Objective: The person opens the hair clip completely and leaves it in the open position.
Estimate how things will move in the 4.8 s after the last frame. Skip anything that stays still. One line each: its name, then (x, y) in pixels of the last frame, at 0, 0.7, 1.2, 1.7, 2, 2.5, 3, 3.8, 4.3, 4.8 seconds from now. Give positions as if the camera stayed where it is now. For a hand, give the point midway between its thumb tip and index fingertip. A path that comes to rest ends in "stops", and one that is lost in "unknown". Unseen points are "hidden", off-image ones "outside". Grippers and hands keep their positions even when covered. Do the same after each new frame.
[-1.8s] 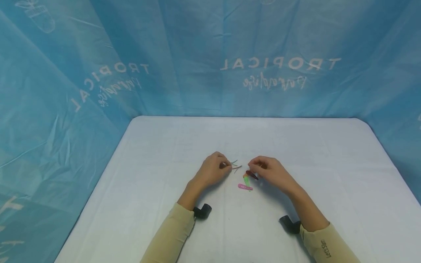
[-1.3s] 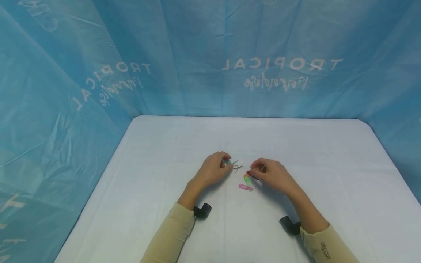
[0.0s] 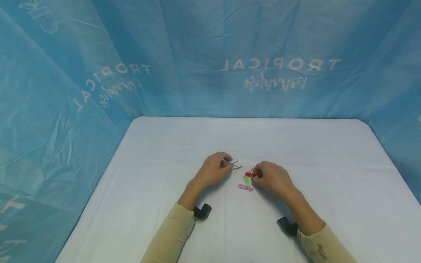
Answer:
red snap hair clip: (250, 175) (250, 174) (249, 173) (245, 172) (244, 171) (242, 170) (240, 164) (241, 164) (242, 163) (244, 161)
left hand: (233, 163) (232, 164) (235, 165) (240, 169) (241, 172) (239, 170) (235, 164) (236, 165) (238, 164) (239, 163)
right hand: (255, 179) (257, 176) (254, 175) (250, 175) (248, 175) (246, 173) (247, 172) (248, 168) (250, 165) (251, 164)

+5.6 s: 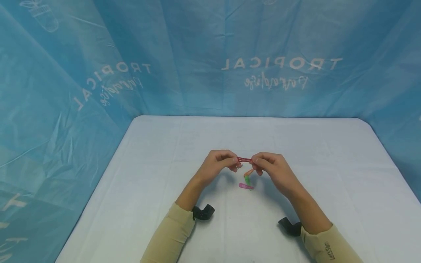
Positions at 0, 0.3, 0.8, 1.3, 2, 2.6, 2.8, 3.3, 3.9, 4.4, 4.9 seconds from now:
red snap hair clip: (244, 159) (245, 160) (245, 159) (245, 157) (241, 154) (239, 154) (239, 155) (235, 156) (228, 157) (228, 160) (228, 161)
left hand: (239, 161) (239, 161) (241, 161) (240, 161) (237, 158) (235, 158) (235, 159) (231, 159) (225, 158) (224, 161) (224, 163)
right hand: (253, 162) (253, 162) (254, 161) (253, 161) (254, 160) (252, 164) (252, 165) (251, 166) (249, 169) (251, 173) (252, 178)

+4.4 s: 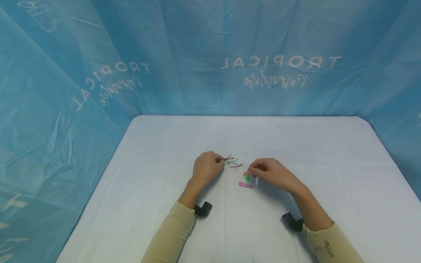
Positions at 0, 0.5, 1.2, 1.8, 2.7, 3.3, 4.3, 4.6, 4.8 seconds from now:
pink snap hair clip: (245, 185) (245, 185) (245, 185) (246, 185) (246, 186) (246, 181) (246, 168) stops
left hand: (224, 160) (224, 162) (224, 158) (224, 158) (226, 159) (229, 159) (237, 159) (239, 161) (240, 164)
right hand: (251, 172) (252, 176) (256, 183) (255, 188) (256, 188) (255, 184) (254, 173) stops

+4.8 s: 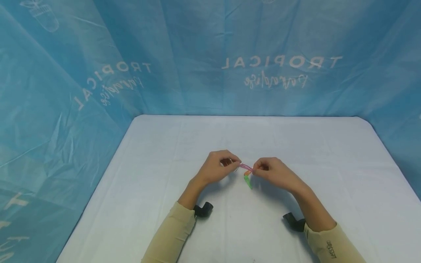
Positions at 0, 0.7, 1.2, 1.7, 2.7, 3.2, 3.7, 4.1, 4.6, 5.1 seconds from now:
pink snap hair clip: (247, 167) (244, 166) (243, 164) (244, 163) (244, 162) (246, 160) stops
right hand: (254, 173) (252, 173) (250, 172) (249, 169) (252, 168) (254, 165) (254, 164) stops

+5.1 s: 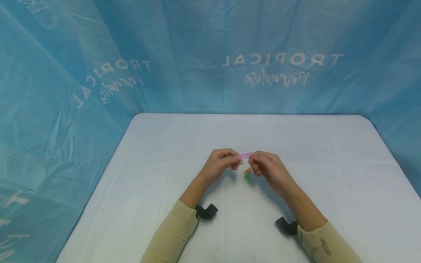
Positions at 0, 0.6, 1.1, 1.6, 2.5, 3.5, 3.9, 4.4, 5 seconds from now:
pink snap hair clip: (245, 156) (239, 152) (238, 154) (236, 160) (232, 165) hidden hidden hidden hidden
left hand: (241, 159) (234, 156) (234, 158) (233, 162) (227, 165) (236, 167) (241, 171) (245, 173) (247, 174)

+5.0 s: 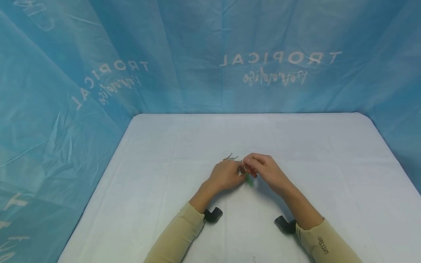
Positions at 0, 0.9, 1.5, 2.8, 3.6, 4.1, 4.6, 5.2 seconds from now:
green snap hair clip: (249, 180) (249, 180) (249, 179) (243, 172) (241, 165) (241, 160) stops
left hand: (246, 174) (244, 175) (242, 176) (238, 169) (235, 162) (234, 158) stops

